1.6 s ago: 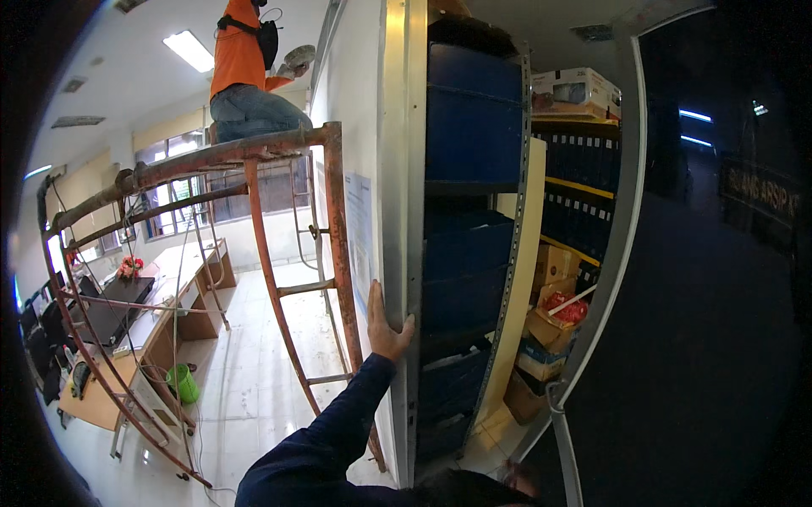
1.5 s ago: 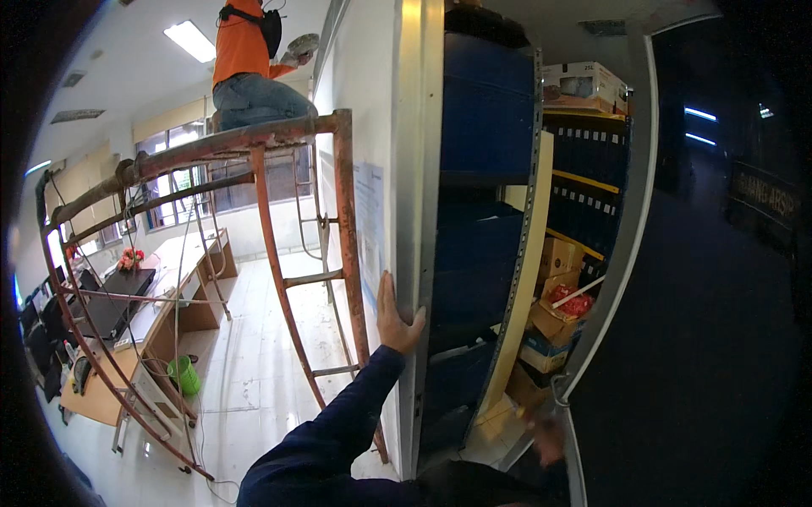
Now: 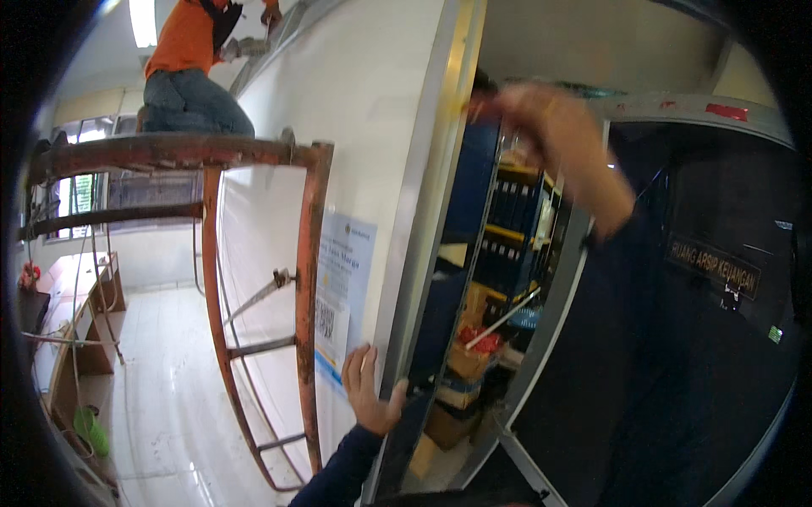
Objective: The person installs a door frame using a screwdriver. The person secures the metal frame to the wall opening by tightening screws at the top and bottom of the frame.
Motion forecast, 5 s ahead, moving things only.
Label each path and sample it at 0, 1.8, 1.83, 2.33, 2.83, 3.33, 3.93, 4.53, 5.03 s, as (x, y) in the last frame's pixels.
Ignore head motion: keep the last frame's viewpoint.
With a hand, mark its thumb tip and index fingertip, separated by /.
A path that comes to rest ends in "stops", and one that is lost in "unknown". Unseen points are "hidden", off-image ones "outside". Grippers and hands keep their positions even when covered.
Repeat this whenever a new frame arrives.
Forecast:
red and yellow screwdriver: (492, 110) (502, 461) (505, 461) (505, 471) (518, 460) (599, 207) (525, 44) (522, 49) (516, 45)
left hand: (402, 377)/(368, 343) (476, 460)/(478, 454) (475, 459)/(475, 454) (477, 468)/(470, 465) (496, 446)/(491, 441) (474, 248)/(472, 198) (442, 179)/(446, 130) stops
right hand: (506, 102)/(500, 111) (499, 475)/(492, 454) (499, 475)/(494, 454) (489, 485)/(490, 471) (538, 460)/(519, 458) (611, 213)/(610, 212) (547, 41)/(550, 48) (543, 46)/(548, 51) (526, 39)/(532, 36)

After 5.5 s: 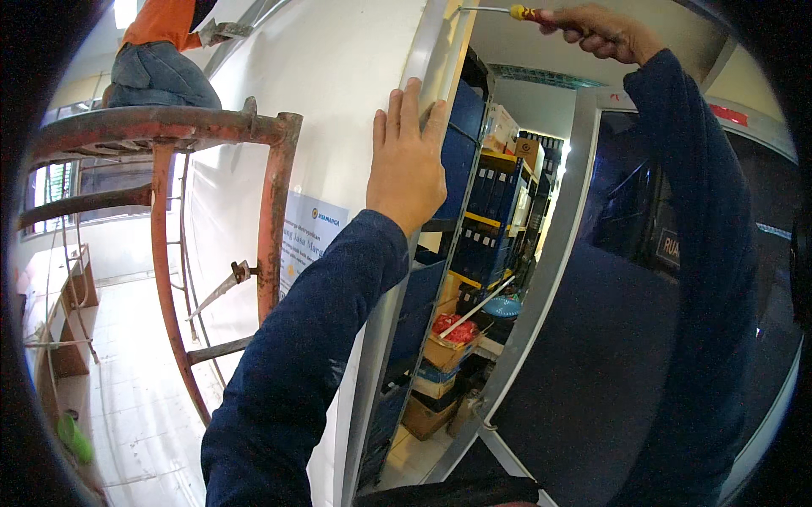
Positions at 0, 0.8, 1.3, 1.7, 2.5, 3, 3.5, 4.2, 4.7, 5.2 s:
red and yellow screwdriver: (528, 14) (515, 2) (519, 6) (530, 5) hidden hidden hidden hidden hidden hidden
left hand: (430, 152)/(438, 101) (429, 154)/(435, 102) (426, 154)/(434, 102) (432, 153)/(440, 101) (432, 55)/(430, 32) (459, 2)/outside outside outside outside outside
right hand: (547, 13)/(553, 32) outside outside outside/(557, 8) (567, 1)/outside outside unknown

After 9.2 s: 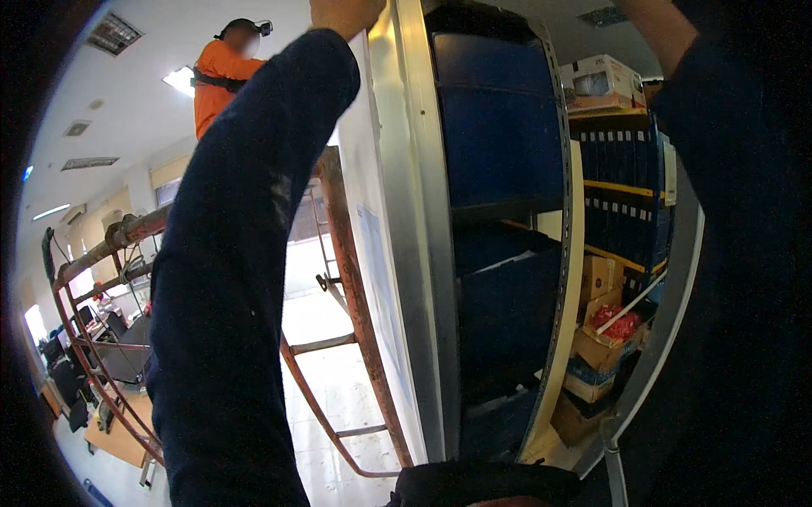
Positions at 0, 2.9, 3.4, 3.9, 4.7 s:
red and yellow screwdriver: hidden hidden (521, 441) (513, 495) hidden

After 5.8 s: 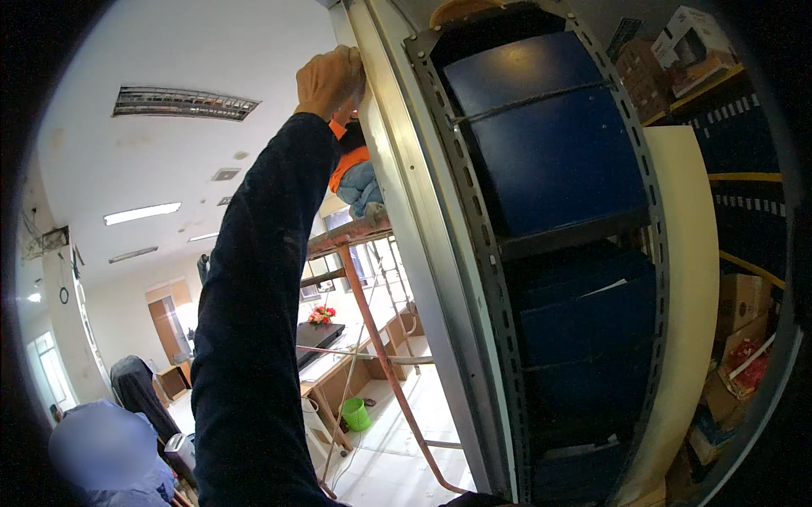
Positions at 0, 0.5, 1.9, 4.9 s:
left hand: (355, 61)/(344, 60) (365, 60)/(354, 62) (327, 37)/(328, 14) unknown

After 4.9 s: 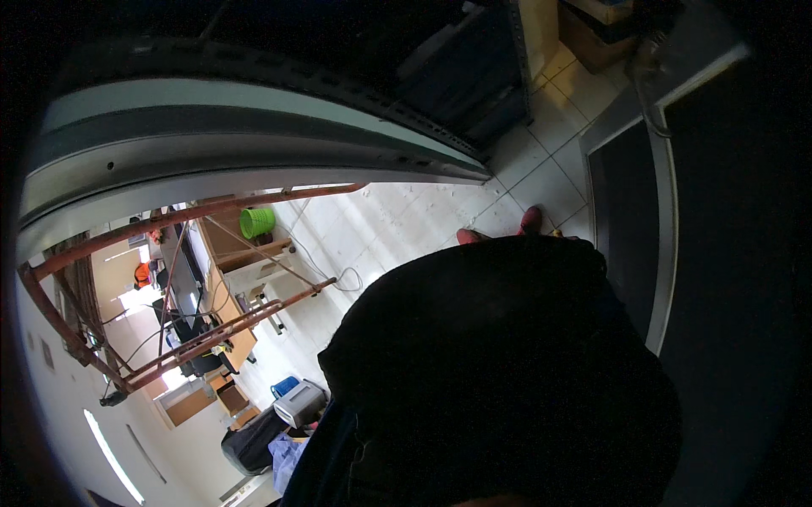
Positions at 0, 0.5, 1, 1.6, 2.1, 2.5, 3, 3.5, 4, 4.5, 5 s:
red and yellow screwdriver: hidden hidden (537, 216) (456, 204) (457, 192) (454, 192) (494, 170) (458, 185) (449, 190) stops
right hand: (547, 234)/(550, 244) (544, 233)/(541, 236) (540, 213)/(537, 213) (460, 219)/(459, 210) (457, 210)/(466, 194) (455, 205)/(463, 190) (495, 178)/(493, 175) (462, 192)/(463, 189) (447, 203)/(459, 185) (452, 196)/(455, 193) (459, 181)/(447, 209)

